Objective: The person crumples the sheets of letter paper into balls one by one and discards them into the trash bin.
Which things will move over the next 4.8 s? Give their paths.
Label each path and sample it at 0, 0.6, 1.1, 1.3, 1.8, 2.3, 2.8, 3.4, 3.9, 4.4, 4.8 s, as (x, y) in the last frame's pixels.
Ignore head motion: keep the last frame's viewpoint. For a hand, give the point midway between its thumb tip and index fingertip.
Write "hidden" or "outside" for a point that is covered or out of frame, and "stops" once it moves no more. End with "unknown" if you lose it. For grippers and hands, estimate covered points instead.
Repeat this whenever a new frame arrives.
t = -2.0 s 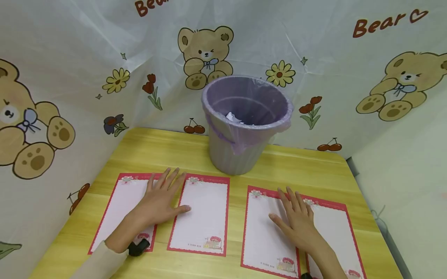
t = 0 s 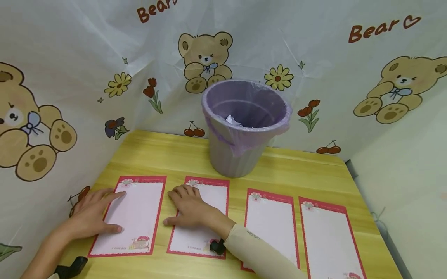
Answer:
red-bordered letter paper sheet: (131, 215) (131, 215) (131, 214) (130, 212) (131, 212) (135, 206) (152, 198) (183, 201) (205, 200) (225, 200) (226, 200)
left hand: (125, 213) (127, 213) (126, 216) (122, 215) (121, 214) (123, 206) (139, 200) (169, 202) (191, 195) (207, 186) (206, 184)
right hand: (167, 208) (155, 214) (155, 217) (155, 214) (156, 213) (160, 204) (181, 196) (212, 198) (238, 199) (259, 195) (268, 189)

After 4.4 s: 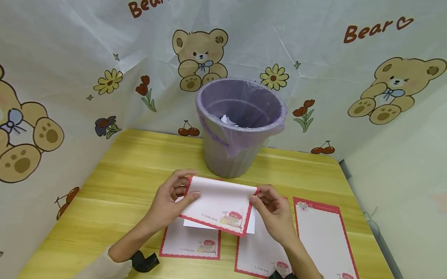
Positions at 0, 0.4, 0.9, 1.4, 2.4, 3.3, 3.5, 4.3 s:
red-bordered letter paper sheet: (219, 202) (221, 202) (222, 202) (222, 207) (220, 212) (229, 211) (227, 211) (221, 208)
left hand: (201, 187) (200, 185) (201, 184) (203, 194) (217, 195) (227, 200) (227, 201) (223, 196)
right hand: (254, 196) (263, 190) (260, 193) (260, 199) (241, 197) (243, 197) (240, 200) (236, 206)

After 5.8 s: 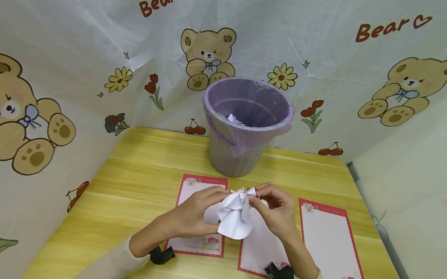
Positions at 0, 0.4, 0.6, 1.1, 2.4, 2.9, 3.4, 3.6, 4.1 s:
red-bordered letter paper sheet: (234, 212) (223, 214) (223, 212) (221, 205) (233, 198) (237, 197) (238, 195) (238, 194) (238, 201)
left hand: (235, 218) (233, 212) (232, 208) (228, 194) (224, 187) (229, 196) (232, 203) stops
right hand: (254, 200) (242, 210) (240, 209) (233, 209) (252, 202) (257, 201) (247, 199) (249, 197) (249, 203)

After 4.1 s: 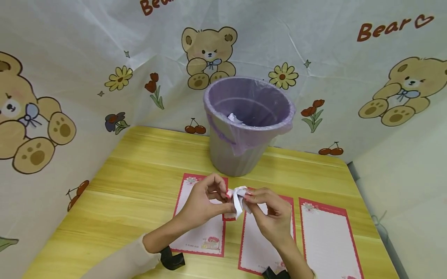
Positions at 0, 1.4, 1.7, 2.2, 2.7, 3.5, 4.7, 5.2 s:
red-bordered letter paper sheet: (238, 201) (232, 205) (231, 204) (241, 200) (236, 210) (231, 203) (231, 206) (233, 209)
left hand: (234, 200) (237, 204) (239, 207) (234, 195) (233, 211) (234, 205) (234, 204) (236, 212)
right hand: (250, 202) (240, 210) (239, 212) (255, 202) (251, 209) (241, 207) (241, 213) (239, 217)

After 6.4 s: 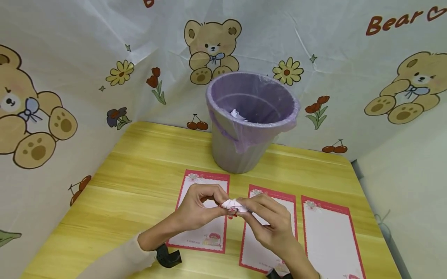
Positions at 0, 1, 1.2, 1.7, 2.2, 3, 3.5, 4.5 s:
red-bordered letter paper sheet: (234, 207) (230, 201) (230, 201) (228, 203) (224, 206) (225, 207) (223, 200) (219, 158)
left hand: (231, 213) (224, 207) (223, 207) (220, 209) (218, 212) (218, 213) (216, 207) (212, 164)
right hand: (242, 211) (247, 200) (262, 182) (294, 138) (307, 110) (295, 104) stops

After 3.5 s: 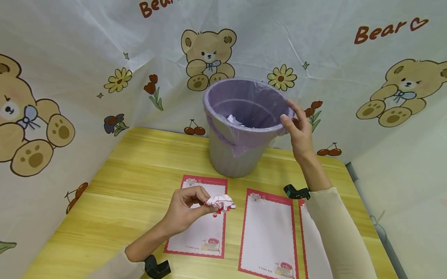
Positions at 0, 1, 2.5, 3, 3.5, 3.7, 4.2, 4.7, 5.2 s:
red-bordered letter paper sheet: (221, 203) (217, 162) (225, 108) (229, 86) (237, 88) (243, 91) (255, 123) stops
left hand: (214, 210) (210, 167) (220, 109) (224, 89) (235, 89) (242, 91) (248, 97) (238, 89) (217, 98)

